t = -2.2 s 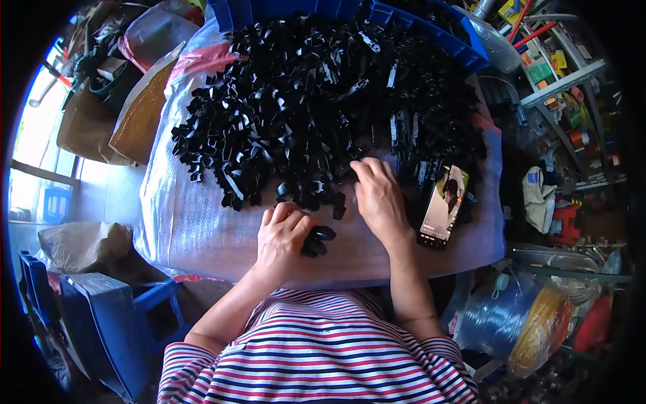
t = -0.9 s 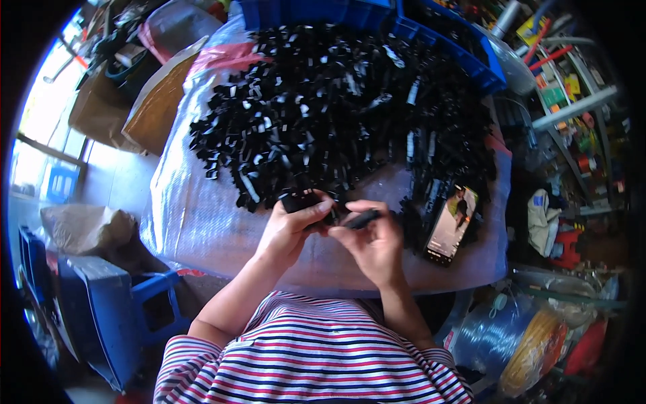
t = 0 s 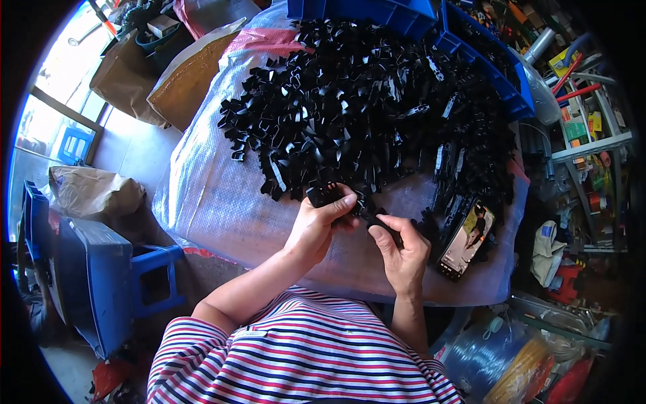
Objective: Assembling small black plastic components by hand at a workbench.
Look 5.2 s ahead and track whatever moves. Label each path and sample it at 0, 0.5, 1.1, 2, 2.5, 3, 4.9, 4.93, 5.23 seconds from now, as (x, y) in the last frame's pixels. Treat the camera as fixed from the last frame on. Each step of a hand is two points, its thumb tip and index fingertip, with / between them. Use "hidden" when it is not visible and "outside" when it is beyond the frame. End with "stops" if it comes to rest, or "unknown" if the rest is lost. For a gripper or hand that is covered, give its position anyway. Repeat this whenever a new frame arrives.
bunch of black plastic parts: (325, 196) (329, 206) (338, 210) (450, 135) hidden hidden hidden hidden hidden
long black plastic part: (384, 228) (374, 226) (363, 211) hidden hidden hidden hidden hidden hidden
left hand: (353, 196)/(352, 197) (355, 207)/(352, 204) (349, 203)/(353, 201) (369, 209)/(361, 172) (323, 179)/(328, 168) (333, 188)/(339, 180) (317, 206)/(315, 194) (318, 206)/(314, 194) (313, 201)/(311, 191)
right hand: (372, 229)/(383, 216) (376, 224)/(376, 224) (361, 222)/(373, 199) (471, 128)/(453, 119) (529, 188)/(525, 169) (463, 282)/(459, 277) (476, 275)/(470, 270) stops

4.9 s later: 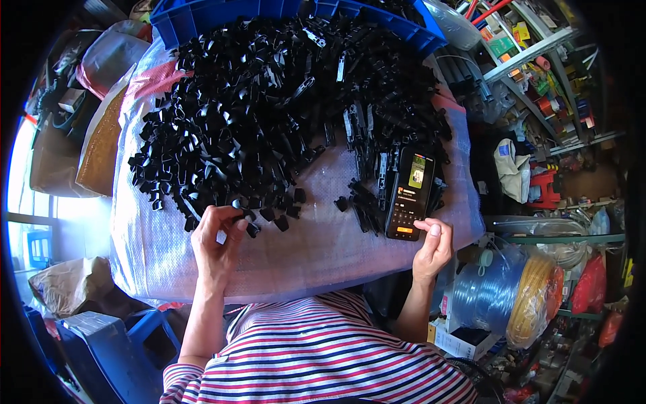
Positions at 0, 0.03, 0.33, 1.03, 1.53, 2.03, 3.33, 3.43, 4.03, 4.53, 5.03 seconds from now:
bunch of black plastic parts: hidden hidden hidden hidden (335, 212) (332, 208) (288, 222) (283, 228) (249, 241) (244, 222) (250, 218)
left hand: (241, 222)/(234, 212) (241, 222)/(233, 212) (233, 219)/(230, 211) (273, 243)/(272, 241) (283, 239)/(286, 238) (278, 210)/(283, 211) (281, 218)/(281, 212) (281, 225)/(281, 216) (245, 248)/(244, 229) (270, 212)/(271, 217) (275, 211)/(281, 209)
right hand: (436, 225)/(428, 222) (435, 226)/(427, 223) (431, 225)/(423, 222) (365, 212)/(367, 197) (324, 219)/(334, 207) (316, 222)/(326, 195) (292, 229)/(293, 226) (281, 239)/(283, 232) (338, 189)/(336, 171) (306, 236)/(307, 222) (314, 230)/(317, 219)

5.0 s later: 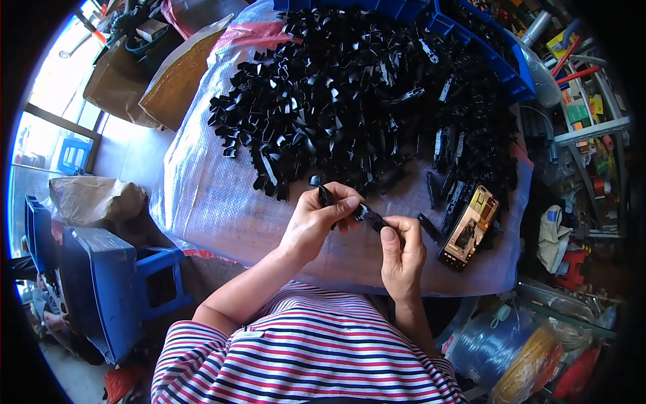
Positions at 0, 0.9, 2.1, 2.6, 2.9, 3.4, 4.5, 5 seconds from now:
bunch of black plastic parts: (326, 198) (287, 192) (334, 207) (319, 198) (322, 202) (314, 217) (308, 200) (318, 201)
long black plastic part: (432, 188) (432, 187) (377, 231) (375, 216) (369, 226) (344, 211) hidden hidden
left hand: (354, 199)/(358, 200) (287, 181)/(299, 163) (361, 223)/(365, 212) (347, 200)/(352, 199) (352, 205)/(356, 205) (344, 214)/(346, 205) (332, 210)/(334, 192) (343, 208)/(344, 200)
right hand: (385, 230)/(390, 221) (419, 187)/(433, 179) (357, 226)/(372, 218) (376, 226)/(377, 215) (375, 235)/(375, 229) (348, 223)/(351, 221) (338, 228)/(351, 202) (350, 225)/(359, 201)

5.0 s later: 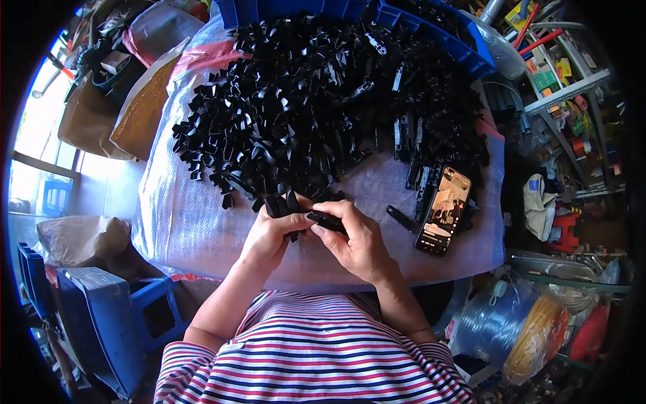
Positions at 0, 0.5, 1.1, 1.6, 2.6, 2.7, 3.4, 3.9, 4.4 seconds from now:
long black plastic part: (328, 221) (336, 223) (336, 225) (313, 217) hidden hidden hidden hidden hidden
bunch of black plastic parts: hidden hidden hidden hidden (357, 221) (358, 217) (352, 202) (346, 190) (341, 211)
left hand: (308, 213)/(309, 205) (312, 202)/(313, 198) (322, 211)/(315, 209) (296, 211)/(309, 201) outside (348, 17)/(352, 17) (234, 204)/(235, 188) (261, 189)/(263, 183) (301, 187)/(309, 189)
right hand: (317, 228)/(321, 204) (340, 233)/(341, 220) (342, 229)/(339, 224) (317, 227)/(327, 208) (356, 226)/(363, 212) (361, 223)/(368, 210) (254, 194)/(257, 185) (340, 191)/(349, 180) (342, 223)/(340, 208)

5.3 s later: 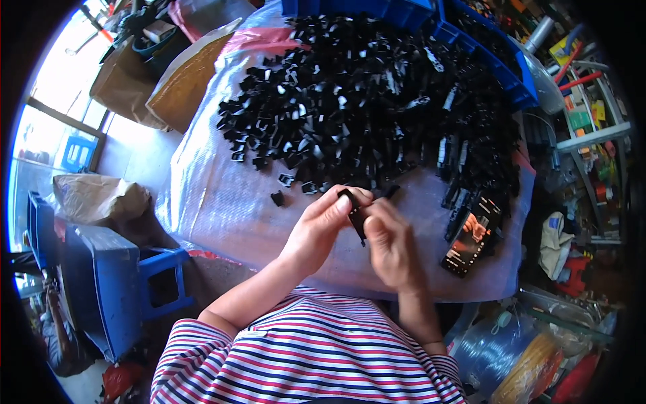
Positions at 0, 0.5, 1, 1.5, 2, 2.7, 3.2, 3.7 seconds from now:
bunch of black plastic parts: (355, 214) (273, 200) (311, 218) (315, 224) (311, 222) (315, 195) (328, 198) (326, 192)
long black plastic part: hidden (388, 207) (351, 224) (338, 225) (340, 226) (362, 226) (370, 224) (388, 224)
left hand: (338, 196)/(358, 197) (269, 205)/(268, 192) (298, 223)/(308, 208) (314, 230)/(325, 210) (320, 224)/(327, 212) (345, 199)/(348, 189) (353, 192)/(356, 197) (356, 193)/(357, 195)
right hand: (367, 214)/(360, 206) (383, 211)/(388, 198) (347, 229)/(348, 215) (341, 231)/(341, 216) (335, 230)/(340, 216) (341, 232)/(351, 205) (354, 223)/(369, 199) (385, 232)/(388, 215)

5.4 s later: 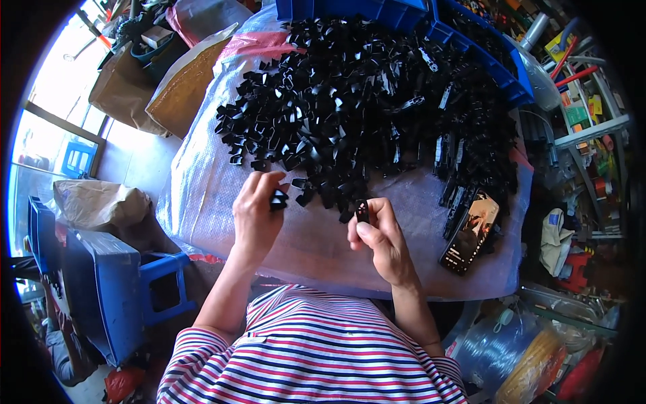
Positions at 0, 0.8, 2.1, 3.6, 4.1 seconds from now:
bunch of black plastic parts: (278, 199) (301, 211) (296, 217) (310, 197) (322, 195)
long black plastic part: (362, 213) (351, 237) (342, 214) hidden hidden
left hand: (280, 189)/(282, 177) (333, 217)/(334, 213) (328, 212)/(334, 202) (336, 199)/(336, 199) (354, 200)/(349, 198)
right hand: (362, 226)/(358, 215) (336, 239)/(344, 213) (334, 221)/(338, 220) (384, 223)/(392, 204) (368, 233)/(366, 224)

